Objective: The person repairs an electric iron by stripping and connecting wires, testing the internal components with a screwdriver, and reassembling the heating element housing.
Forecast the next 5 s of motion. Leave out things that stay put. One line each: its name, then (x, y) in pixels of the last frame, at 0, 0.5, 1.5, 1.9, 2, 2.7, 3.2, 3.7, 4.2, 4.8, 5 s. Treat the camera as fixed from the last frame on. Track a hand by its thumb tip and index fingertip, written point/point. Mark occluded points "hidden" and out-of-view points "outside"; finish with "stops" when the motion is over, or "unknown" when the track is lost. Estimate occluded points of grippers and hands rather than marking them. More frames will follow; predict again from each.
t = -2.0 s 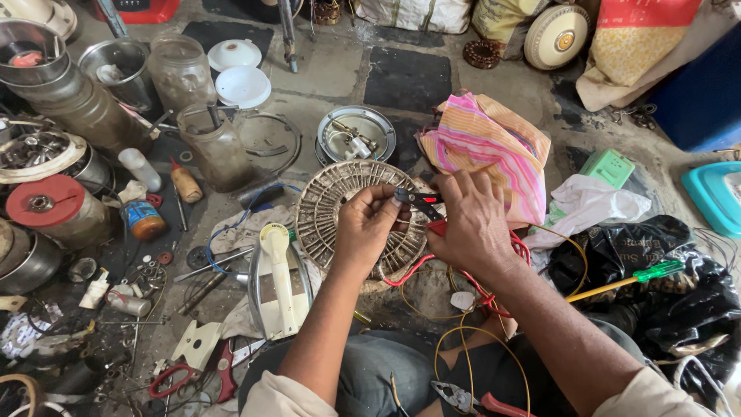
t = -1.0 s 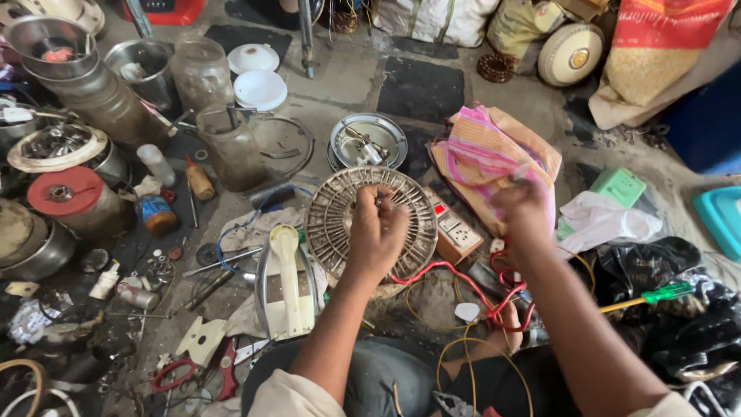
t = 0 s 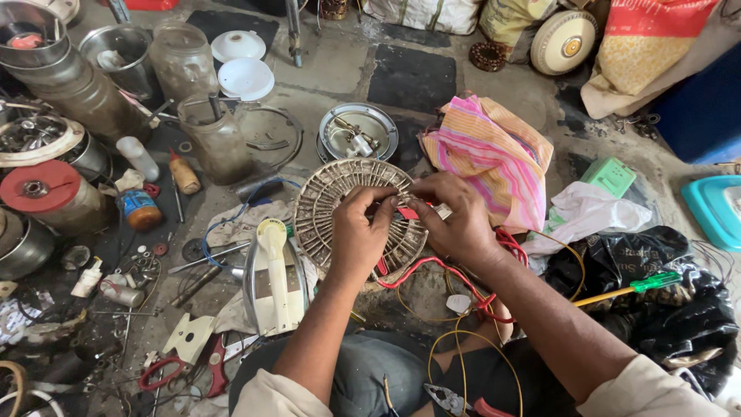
red power cord with white plug: (463, 278) (432, 260) (451, 273) (458, 261) (465, 264) (466, 267) (432, 218) (437, 235) (498, 188) (595, 221) (664, 230)
thin yellow wire: (469, 332) (469, 332) (469, 332) (469, 332) (469, 332) (469, 332) (433, 276) (427, 288) (488, 279) (539, 286) (559, 291)
left hand: (394, 199)/(393, 192) (402, 208)/(400, 196) (402, 204)/(397, 196) (402, 196)/(395, 181) (401, 199)/(397, 184) (339, 179)/(343, 161) (253, 163)/(242, 157) (266, 159)/(258, 155) (189, 132)/(183, 123) (173, 87)/(188, 91) (342, 142)/(323, 135)
right hand: (411, 204)/(413, 187) (413, 199)/(418, 194) (425, 206)/(425, 195) (420, 183)/(423, 191) (432, 171)/(428, 185) (451, 308)/(448, 298) (460, 207)/(465, 211) (487, 268)/(495, 264) outside outside outside

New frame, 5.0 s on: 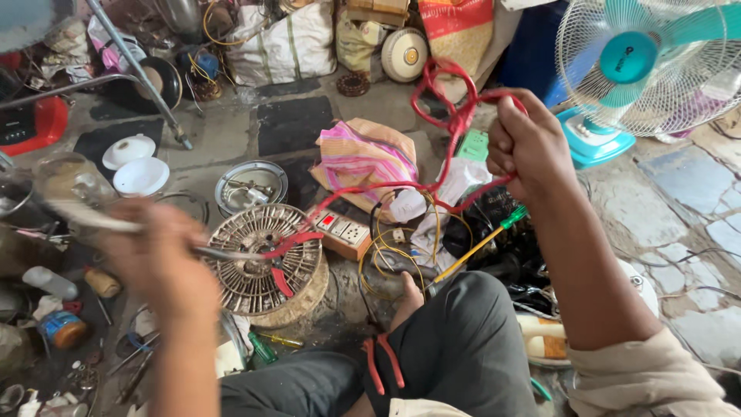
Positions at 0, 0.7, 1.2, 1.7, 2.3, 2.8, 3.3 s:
red power cord with white plug: (405, 185) (394, 112) (422, 137) (327, 201) (313, 203) (299, 215) (271, 210)
thin yellow wire: (399, 253) (387, 256) (345, 319) stops
left hand: (158, 207)/(147, 207) (368, 205)/(364, 184) (240, 178)/(222, 161) (124, 230)/(141, 227) (162, 226)/(167, 227) (149, 238)/(157, 239) (87, 265)/(94, 269)
right hand: (506, 104)/(492, 104) outside/(439, 12) outside (358, 121)/(355, 125) (332, 216)/(341, 212) (340, 196)/(343, 177) (347, 187)/(332, 183)

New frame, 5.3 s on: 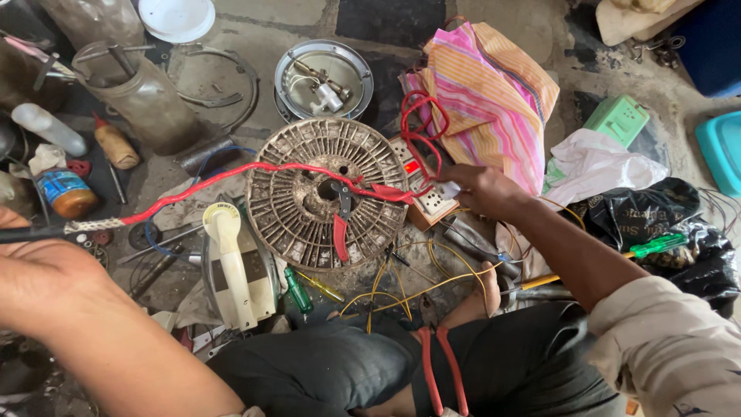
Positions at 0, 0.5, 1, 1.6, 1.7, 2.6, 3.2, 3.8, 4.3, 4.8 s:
red power cord with white plug: (347, 183) (345, 178) (345, 173) (355, 177) (358, 179) (364, 176) (363, 187) (349, 175) stops
right hand: (460, 202)/(441, 178) (455, 200)/(444, 174) (452, 203)/(435, 188) (468, 199)/(467, 172) (466, 215)/(466, 187) unknown

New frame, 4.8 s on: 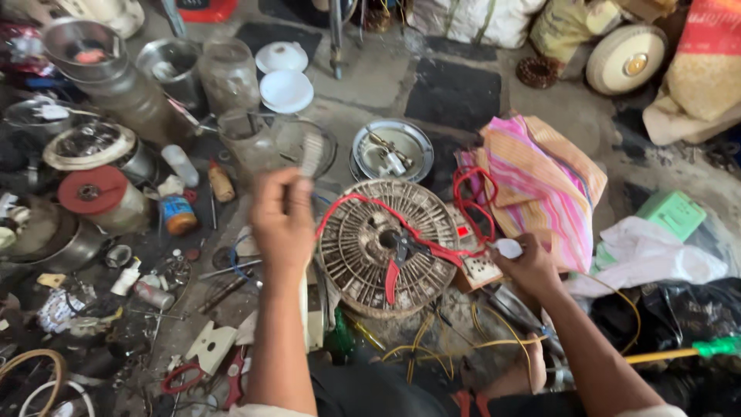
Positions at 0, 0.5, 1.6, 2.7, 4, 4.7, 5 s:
red power cord with white plug: (405, 226) (458, 234) (440, 250) (416, 229) (394, 240) (403, 247) (404, 254)
left hand: (301, 180)/(295, 175) (394, 206)/(389, 197) (432, 218)/(434, 208) (306, 183)/(311, 181) (139, 223)/(159, 223) (167, 209)/(183, 212) (166, 211)/(172, 199)
right hand: (491, 258)/(515, 242) (519, 233)/(541, 222) (438, 220)/(443, 215) (502, 260)/(499, 234) (490, 259)/(471, 249) (478, 275)/(483, 245) (478, 273)/(485, 248)

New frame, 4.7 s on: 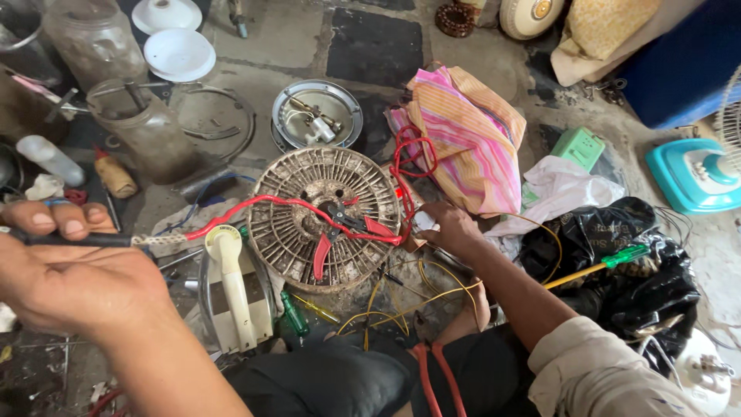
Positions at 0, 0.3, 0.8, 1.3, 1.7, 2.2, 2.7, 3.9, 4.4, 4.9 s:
red power cord with white plug: (342, 228) (343, 236) (346, 236) (387, 269) (406, 252) (438, 283) (426, 291) (421, 280) (420, 280) (435, 292)
left hand: (3, 242)/(33, 240) outside/(6, 227) (194, 187)/(192, 176) (269, 238)/(269, 234) (309, 236)/(311, 227) (247, 285)/(245, 269) (330, 263)/(327, 255) (325, 262)/(327, 252) (324, 258)/(327, 245) (219, 243)/(215, 224)
right hand: (421, 239)/(422, 208) (421, 237)/(425, 211) (419, 239)/(422, 209) (488, 267)/(495, 237) (464, 272)/(463, 249) (454, 283)/(454, 254) (400, 352)/(389, 314) (411, 349)/(400, 321) (412, 350)/(399, 323) (447, 254)/(450, 236)

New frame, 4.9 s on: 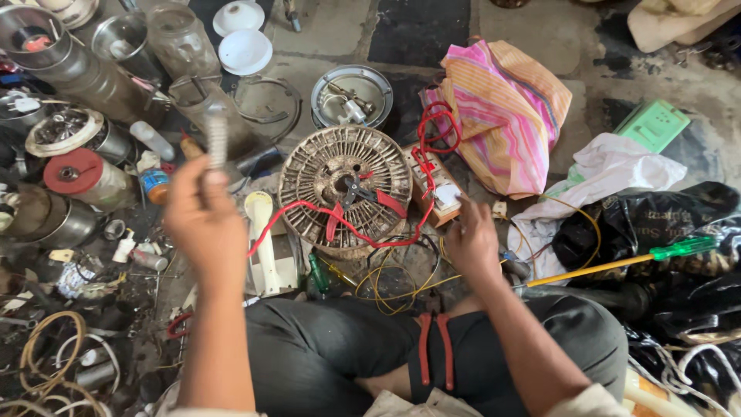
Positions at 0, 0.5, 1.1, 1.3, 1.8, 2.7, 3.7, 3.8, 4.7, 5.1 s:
red power cord with white plug: (399, 243) (375, 237) (436, 236) (437, 287) (506, 279) (484, 235) (506, 224) (506, 227) (472, 237) (468, 224)
cream-handled electric iron: (266, 246) (266, 246) (266, 246) (266, 246) (266, 246) (240, 239) (347, 164) (349, 170) (328, 164) (320, 168)
left hand: (224, 179)/(222, 166) (216, 225)/(216, 215) (251, 234)/(254, 223) (264, 247)/(269, 237) (406, 286)/(404, 277) (229, 210)/(240, 222) (346, 128)/(349, 134) (345, 130)/(347, 128) (321, 174)/(296, 141) (342, 206)/(295, 147)
right hand: (453, 226)/(456, 209) (442, 209)/(445, 184) (573, 193)/(598, 190) (555, 222)/(580, 210) (414, 310)/(408, 275) (391, 209)/(402, 200) (452, 245)/(460, 239) (453, 243)/(459, 238) (361, 193)/(377, 165) (392, 195)/(390, 181)

